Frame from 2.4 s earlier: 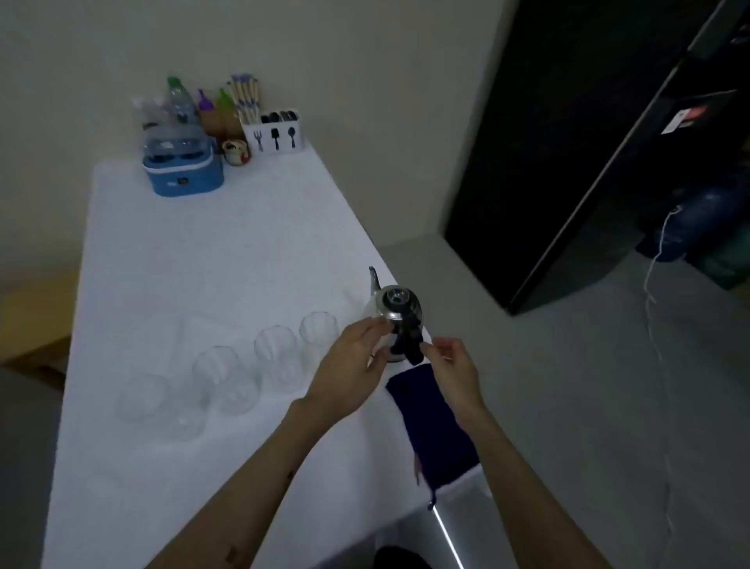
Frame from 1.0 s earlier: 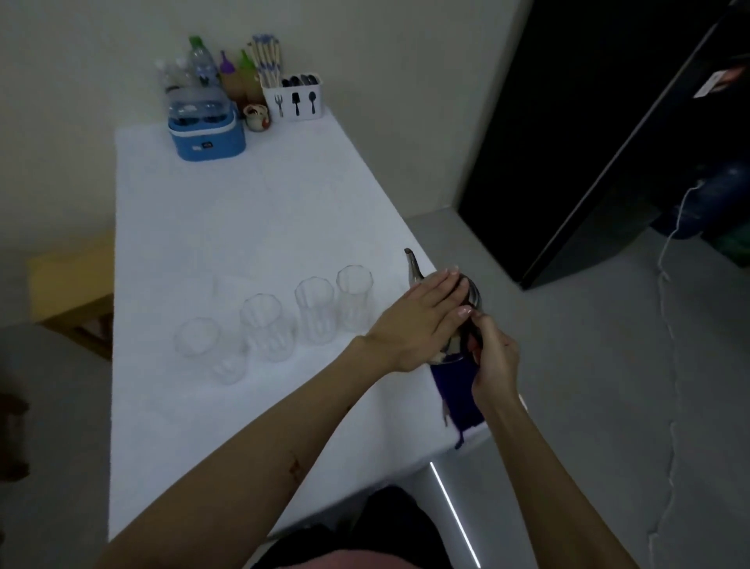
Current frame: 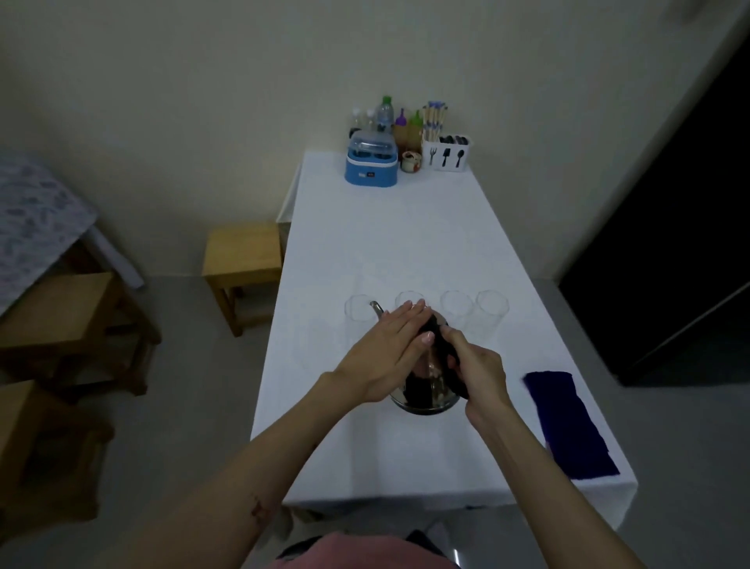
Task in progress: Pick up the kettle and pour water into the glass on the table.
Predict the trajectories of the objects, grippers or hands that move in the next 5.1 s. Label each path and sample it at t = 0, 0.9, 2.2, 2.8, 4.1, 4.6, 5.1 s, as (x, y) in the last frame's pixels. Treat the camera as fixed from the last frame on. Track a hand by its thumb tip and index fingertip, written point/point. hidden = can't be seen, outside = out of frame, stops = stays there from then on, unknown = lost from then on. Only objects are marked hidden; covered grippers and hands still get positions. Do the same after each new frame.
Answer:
stainless steel kettle with black handle: (427, 368) (441, 358) (437, 355) (442, 346) (426, 359) (480, 352) (489, 344)
left hand: (427, 335)/(427, 308) (426, 322)/(422, 296) (425, 320)/(419, 293) (433, 313)/(426, 284) (441, 338)/(436, 304) (485, 324)/(472, 292) (479, 314)/(462, 286)
right hand: (440, 327)/(435, 349) (439, 301)/(447, 335) (435, 299)/(446, 334) (443, 291)/(454, 326) (448, 333)/(440, 344) (490, 310)/(489, 335) (485, 291)/(491, 330)

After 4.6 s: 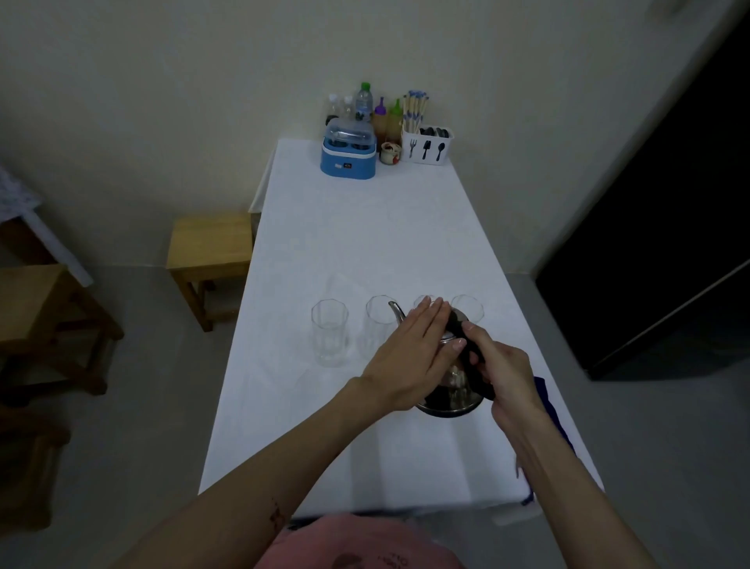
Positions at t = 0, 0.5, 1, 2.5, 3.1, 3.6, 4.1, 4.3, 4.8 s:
stainless steel kettle with black handle: (450, 371) (460, 362) (470, 354) (478, 353) (483, 347) (467, 361) (466, 361) (492, 352) (512, 356)
left hand: (457, 340)/(444, 303) (451, 328)/(435, 297) (455, 320)/(437, 289) (457, 315)/(441, 284) (462, 311)/(446, 277) (453, 326)/(444, 293) (475, 337)/(471, 297) (499, 328)/(493, 289) (498, 323)/(485, 292)
right hand: (463, 323)/(462, 349) (458, 304)/(464, 345) (462, 293)/(467, 328) (463, 290)/(475, 327) (471, 284)/(480, 319) (465, 302)/(472, 336) (488, 332)/(487, 352) (513, 320)/(510, 339) (506, 299)/(514, 336)

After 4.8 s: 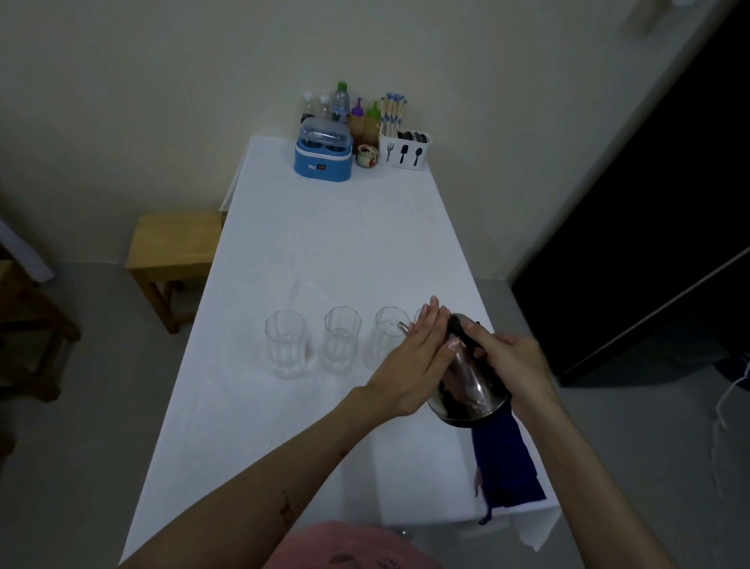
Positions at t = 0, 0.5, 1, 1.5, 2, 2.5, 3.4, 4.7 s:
stainless steel kettle with black handle: (466, 377) (476, 363) (475, 364) (474, 367) (479, 368) (494, 366) (475, 382) (514, 377)
left hand: (453, 342)/(443, 308) (451, 329)/(439, 296) (450, 328)/(437, 295) (447, 333)/(435, 300) (452, 333)/(440, 299) (466, 330)/(453, 293) (458, 346)/(450, 311) (508, 352)/(493, 312)
right hand: (462, 318)/(469, 356) (462, 302)/(474, 338) (457, 301)/(470, 335) (456, 305)/(468, 338) (463, 305)/(472, 339) (477, 300)/(488, 336) (471, 322)/(476, 356) (517, 326)/(518, 362)

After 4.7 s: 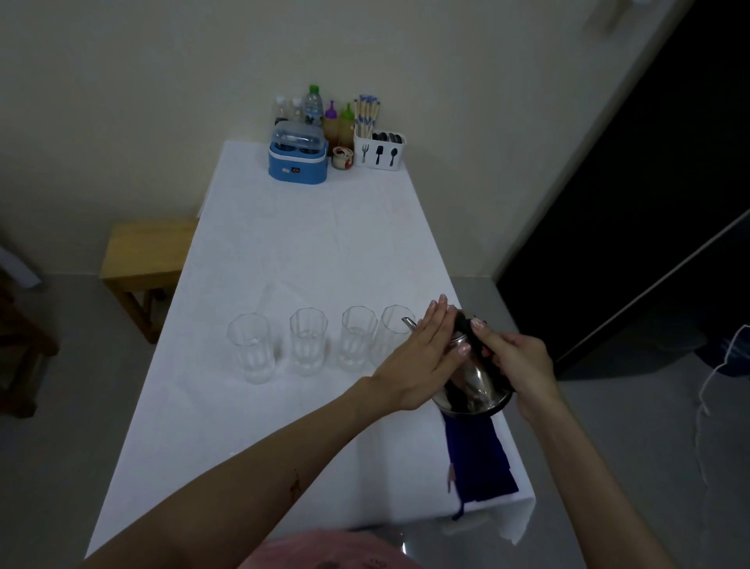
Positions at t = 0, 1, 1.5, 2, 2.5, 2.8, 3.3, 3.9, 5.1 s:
stainless steel kettle with black handle: (471, 370) (473, 357) (474, 353) (473, 351) (475, 351) (477, 351) (481, 348) (484, 346) (494, 355)
left hand: (464, 345)/(451, 306) (451, 326)/(436, 294) (449, 325)/(434, 290) (445, 326)/(430, 291) (448, 326)/(433, 289) (447, 326)/(432, 289) (452, 322)/(436, 286) (453, 320)/(438, 283) (469, 331)/(457, 289)
right hand: (470, 319)/(477, 355) (452, 296)/(469, 331) (450, 291)/(466, 325) (445, 289)/(464, 322) (447, 289)/(465, 323) (446, 287)/(464, 324) (450, 283)/(469, 320) (451, 280)/(472, 319) (476, 295)/(491, 331)

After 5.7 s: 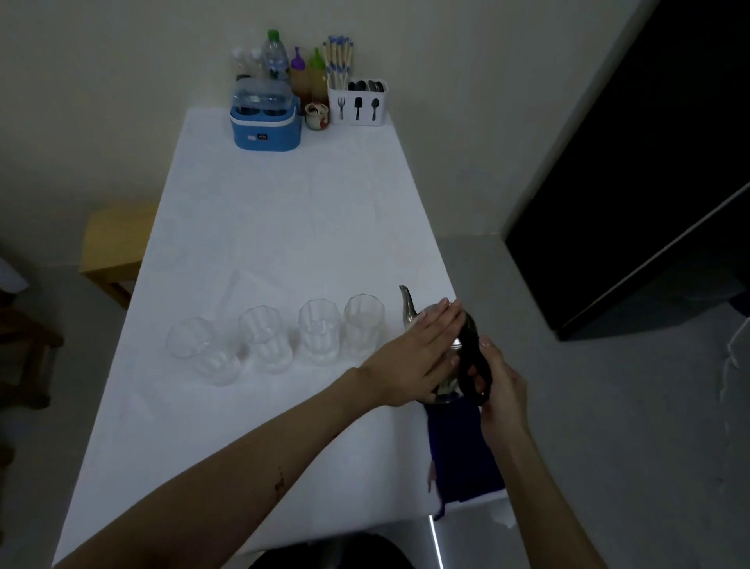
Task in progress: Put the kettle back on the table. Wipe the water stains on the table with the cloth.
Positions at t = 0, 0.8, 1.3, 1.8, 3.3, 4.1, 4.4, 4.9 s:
stainless steel kettle with black handle: (448, 358) (441, 322) stops
dark blue cloth: (459, 446) (459, 446) (460, 429) (393, 464) (345, 428) (287, 448) (355, 465) (285, 432)
left hand: (454, 352)/(458, 309) (445, 319)/(454, 293) (402, 399)/(408, 365) (309, 494)/(306, 457) (270, 501)/(246, 469) (246, 508)/(223, 475) (146, 488)/(119, 462) (116, 487)/(92, 464)
right hand: (475, 339)/(463, 345) (465, 321)/(461, 329) (422, 424)/(433, 397) (367, 450)/(370, 420) (322, 416)/(320, 382) (274, 447)/(256, 415) (345, 465)/(326, 435) (278, 413)/(285, 383)

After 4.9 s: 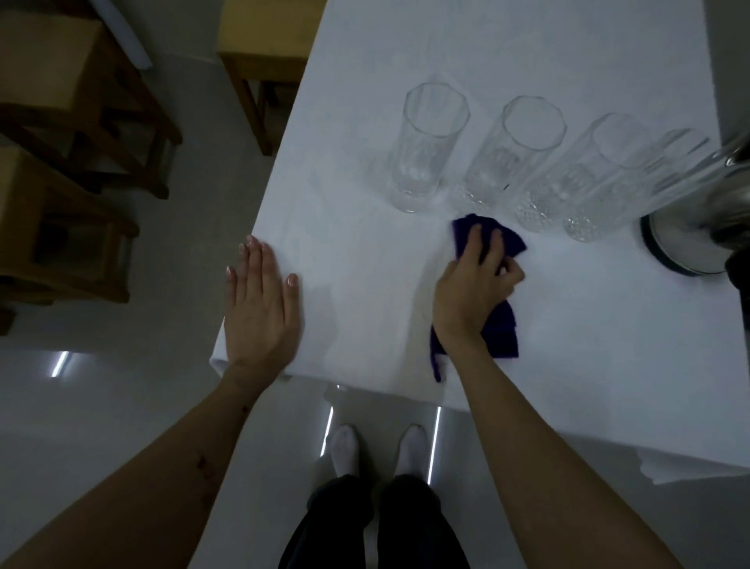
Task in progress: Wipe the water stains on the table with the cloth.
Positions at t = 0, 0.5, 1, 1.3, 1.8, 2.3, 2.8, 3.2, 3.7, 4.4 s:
dark blue cloth: (483, 290) (455, 312) (414, 327) (553, 335) (382, 257) (454, 328) (359, 327) (552, 386) (434, 298) (675, 360)
left hand: (288, 277)/(261, 245) (283, 277)/(260, 246) (282, 278)/(261, 246) (283, 277)/(259, 247) (281, 277)/(257, 245) (283, 278)/(258, 245) (263, 278)/(251, 247) (290, 287)/(273, 252) (294, 289)/(274, 253) (553, 298)/(526, 262)
right hand: (461, 267)/(477, 234) (427, 318)/(412, 279) (397, 340)/(353, 317) (543, 299)/(556, 274) (353, 254)/(349, 203) (445, 342)/(397, 325) (339, 342)/(302, 312) (529, 390)/(506, 351) (418, 305)/(393, 272) (672, 322)/(690, 303)

